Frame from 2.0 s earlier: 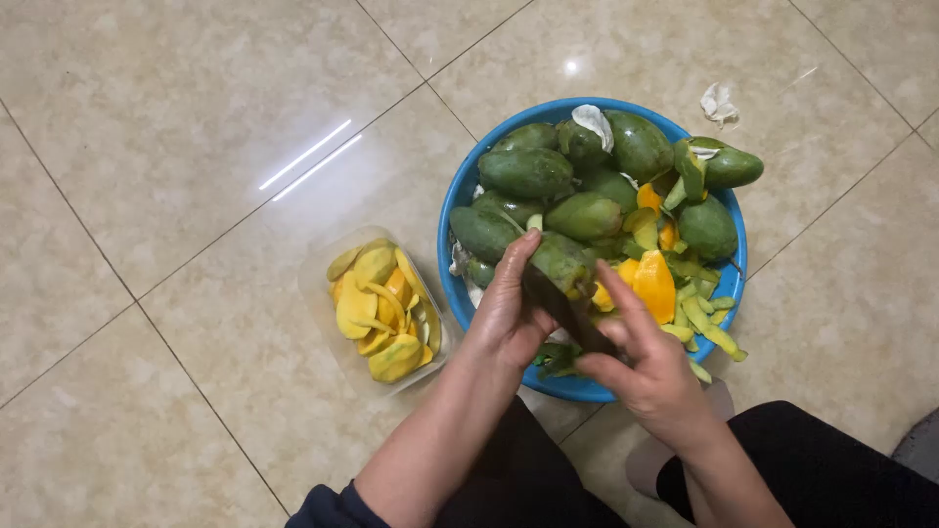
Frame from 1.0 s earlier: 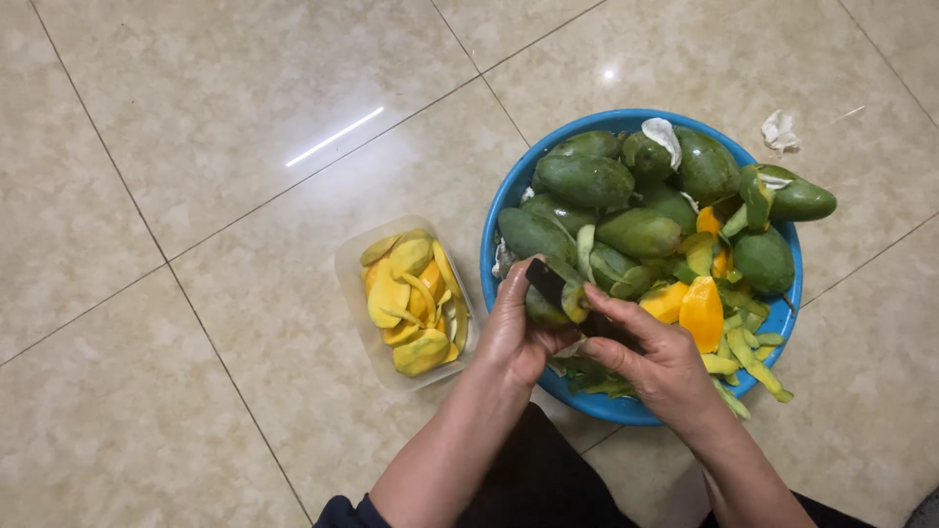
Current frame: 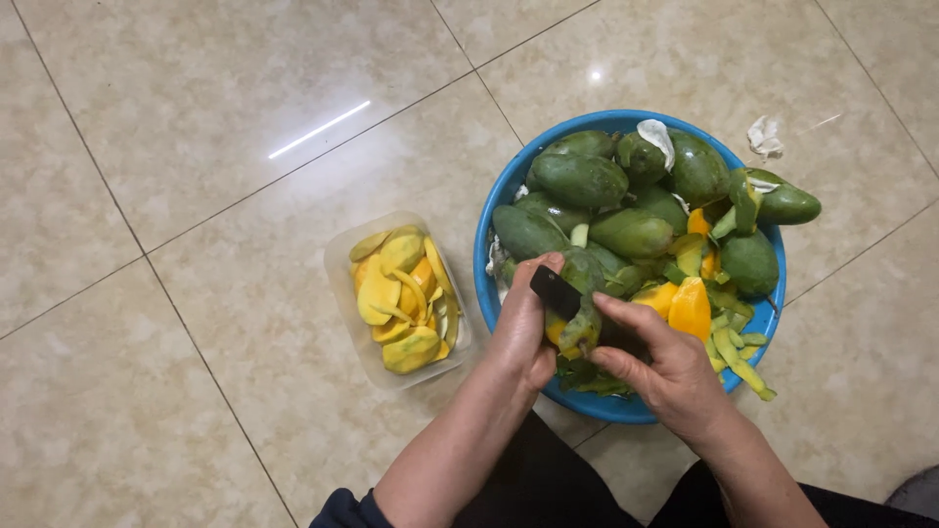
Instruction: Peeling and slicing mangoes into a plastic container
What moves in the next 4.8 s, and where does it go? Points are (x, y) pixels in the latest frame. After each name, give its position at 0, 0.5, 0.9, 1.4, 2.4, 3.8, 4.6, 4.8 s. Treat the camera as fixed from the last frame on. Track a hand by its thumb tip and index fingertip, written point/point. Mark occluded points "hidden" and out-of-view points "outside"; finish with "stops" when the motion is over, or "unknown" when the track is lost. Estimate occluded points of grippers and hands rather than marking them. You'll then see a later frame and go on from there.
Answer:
partly peeled mango: (572, 301) (582, 307) (591, 326) (599, 328) (603, 350) (592, 292) (601, 308) (603, 311)
dark-bladed knife: (602, 327) (620, 321) (630, 313) (641, 309) (668, 351) (633, 376) (626, 342) (638, 339)
left hand: (549, 262)/(563, 257) (563, 255)/(564, 264) (586, 277)/(582, 279) (596, 287)/(590, 284) (599, 326)/(604, 306) (572, 254)/(595, 264) (586, 271)/(592, 273) (591, 269)/(595, 277)
right hand: (598, 362)/(598, 303) (612, 354)/(611, 293) (628, 342)/(623, 294) (636, 333)/(629, 287) (675, 341)/(651, 296) (618, 409)/(632, 325) (609, 366)/(639, 292) (622, 365)/(649, 297)

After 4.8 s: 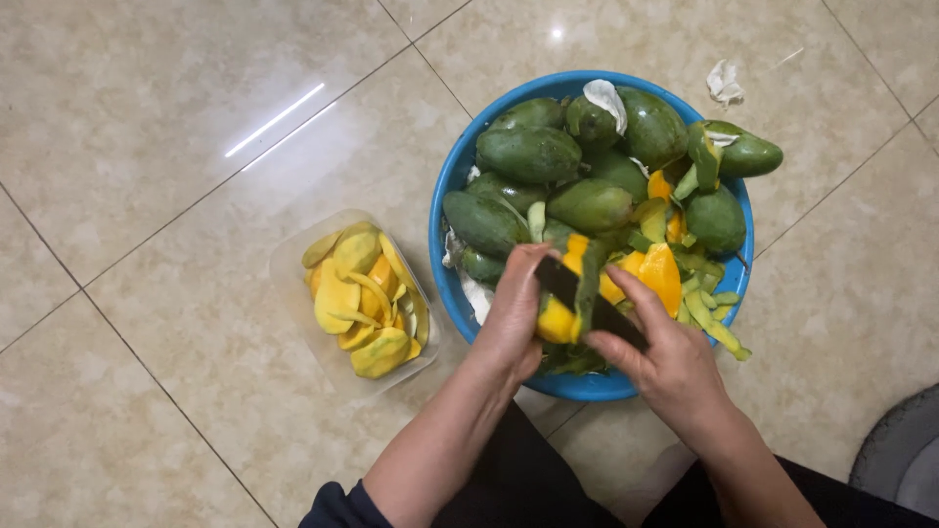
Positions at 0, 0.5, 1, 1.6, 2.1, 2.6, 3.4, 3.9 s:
partly peeled mango: (568, 293) (577, 314) (586, 340) (557, 293) (558, 297) (555, 288) (564, 305) (572, 312)
dark-bladed knife: (607, 317) (617, 302) (631, 326) (597, 382) (593, 336) (602, 344) (609, 322) (624, 326)
left hand: (549, 251)/(557, 259) (569, 278)/(562, 262) (577, 307)/(592, 279) (528, 260)/(556, 264) (536, 265)/(556, 267) (524, 255)/(549, 261) (549, 261)/(559, 256) (560, 281)/(563, 257)
right hand: (593, 346)/(615, 272) (609, 306)/(612, 249) (643, 271)/(600, 284) (582, 414)/(595, 328) (576, 360)/(592, 287) (591, 376)/(602, 300) (590, 339)/(602, 271) (615, 310)/(612, 258)

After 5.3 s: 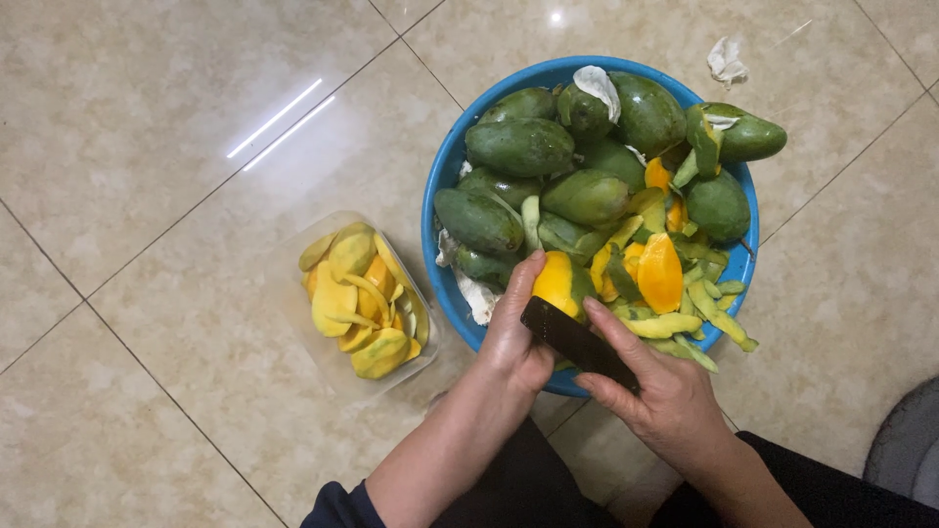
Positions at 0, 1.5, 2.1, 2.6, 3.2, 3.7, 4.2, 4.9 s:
partly peeled mango: (559, 292) (552, 301) (564, 312) (565, 306) (562, 285) (557, 287) stops
dark-bladed knife: (600, 356) (601, 329) (618, 325) (639, 365) (653, 347) (602, 350) (594, 347) (602, 334)
left hand: (534, 258)/(557, 262) (531, 270)/(549, 253) (549, 278)/(560, 263) (541, 268)/(565, 240) (536, 254)/(548, 248) (536, 253)/(557, 256) (535, 261)/(547, 249) (532, 259)/(538, 254)
right hand: (582, 391)/(593, 311) (596, 346)/(595, 281) (604, 314)/(606, 256) (658, 293)/(604, 344) (670, 304)/(603, 291) (582, 380)/(592, 301) (581, 381)/(591, 290) (583, 357)/(590, 283)

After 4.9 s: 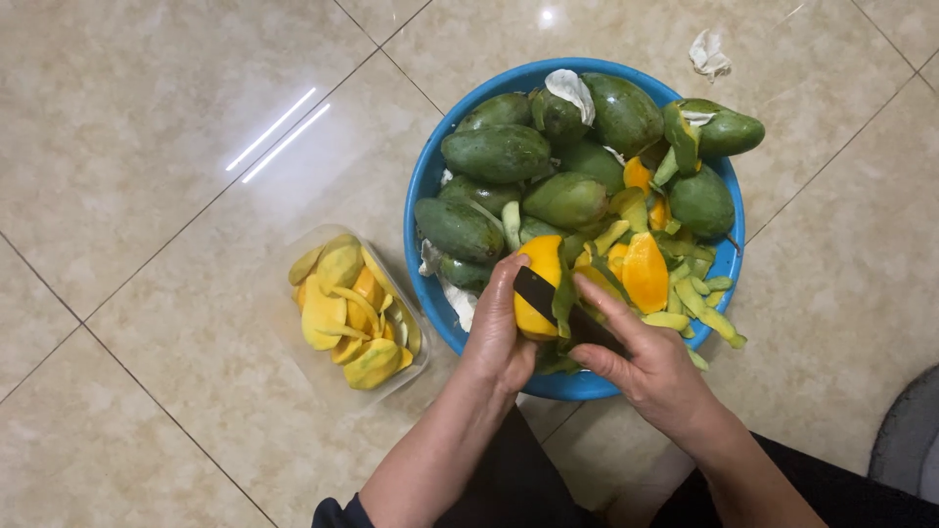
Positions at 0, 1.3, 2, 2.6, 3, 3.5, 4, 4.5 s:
partly peeled mango: (544, 289) (564, 328) (539, 287) (539, 291) (537, 289) (545, 300) (542, 309) (554, 320)
dark-bladed knife: (590, 330) (625, 313) (568, 365) (564, 344) (580, 342) (581, 324) (590, 314) (620, 329)
left hand: (518, 258)/(525, 252) (544, 285)/(576, 288) (516, 260)/(541, 256) (522, 271)/(536, 262) (515, 269)/(526, 256) (521, 270)/(537, 265) (524, 268)/(535, 267) (540, 281)/(569, 290)
right hand: (573, 355)/(576, 280) (617, 275)/(595, 245) (557, 400)/(560, 306) (553, 374)/(557, 314) (565, 371)/(580, 290) (574, 352)/(578, 277) (579, 337)/(586, 268) (604, 287)/(593, 250)

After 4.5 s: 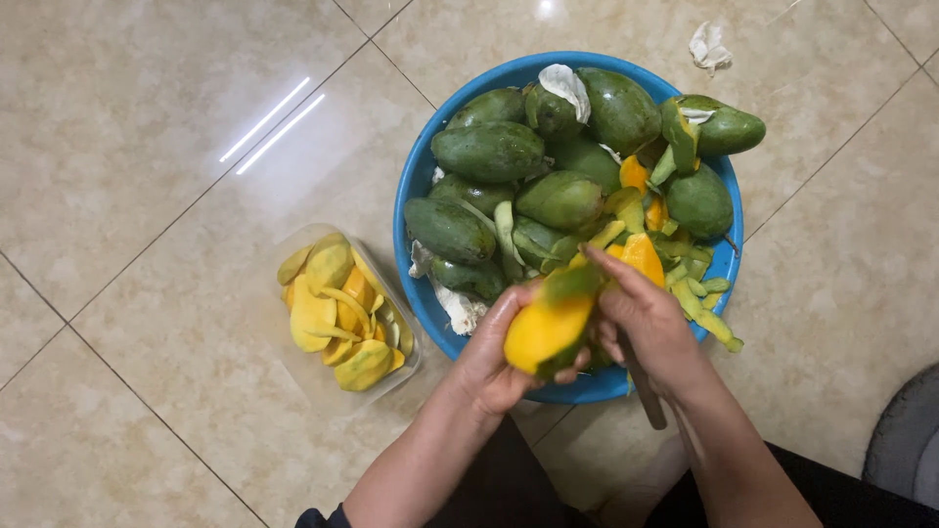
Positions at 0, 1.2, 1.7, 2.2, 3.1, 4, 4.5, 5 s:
partly peeled mango: (552, 321) (531, 290) (528, 293) (530, 292) (540, 310) (551, 340) (527, 279) (529, 283)
dark-bladed knife: (619, 330) (562, 359) (564, 346) (570, 326) (590, 310) (626, 364) (631, 374) (588, 361)
left hand: (537, 281)/(567, 289) (513, 267)/(532, 267) (505, 269)/(532, 269) (507, 267)/(519, 266) (525, 277)/(532, 271) (539, 299)/(566, 296) (501, 251)/(524, 244) (506, 258)/(524, 246)
right hand: (603, 287)/(592, 249) (556, 389)/(557, 312) (559, 384)/(576, 287) (553, 354)/(563, 278) (576, 333)/(582, 261) (637, 294)/(591, 367) (604, 370)/(596, 299) (574, 395)/(583, 310)

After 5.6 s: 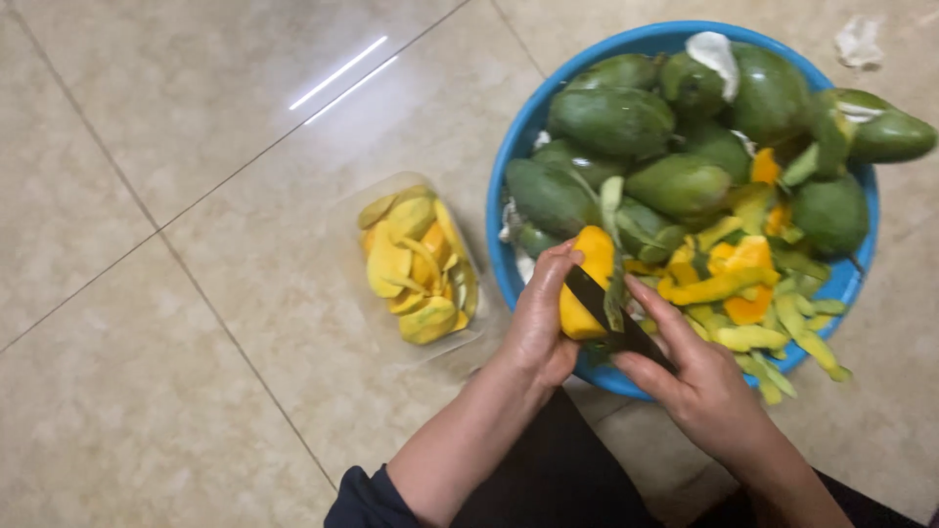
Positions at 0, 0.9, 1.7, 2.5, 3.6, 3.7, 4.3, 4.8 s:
partly peeled mango: (591, 285) (582, 300) (616, 324) (631, 335) (627, 287) (629, 290) (636, 307) (641, 339)
dark-bladed knife: (631, 334) (648, 324) (694, 341) (746, 384) (659, 351) (661, 342) (683, 321) (713, 372)
left hand: (571, 259)/(582, 244) (562, 273)/(574, 263) (608, 299)/(633, 273) (608, 314)/(679, 283) (612, 265)/(615, 225) (616, 260)/(619, 228) (629, 276)/(653, 243) (642, 307)/(685, 282)
right hand: (627, 369)/(634, 286) (642, 347)/(643, 281) (683, 367)/(678, 290) (758, 329)/(702, 326) (643, 385)/(668, 302) (643, 371)/(665, 292) (670, 344)/(679, 273) (697, 328)/(680, 274)

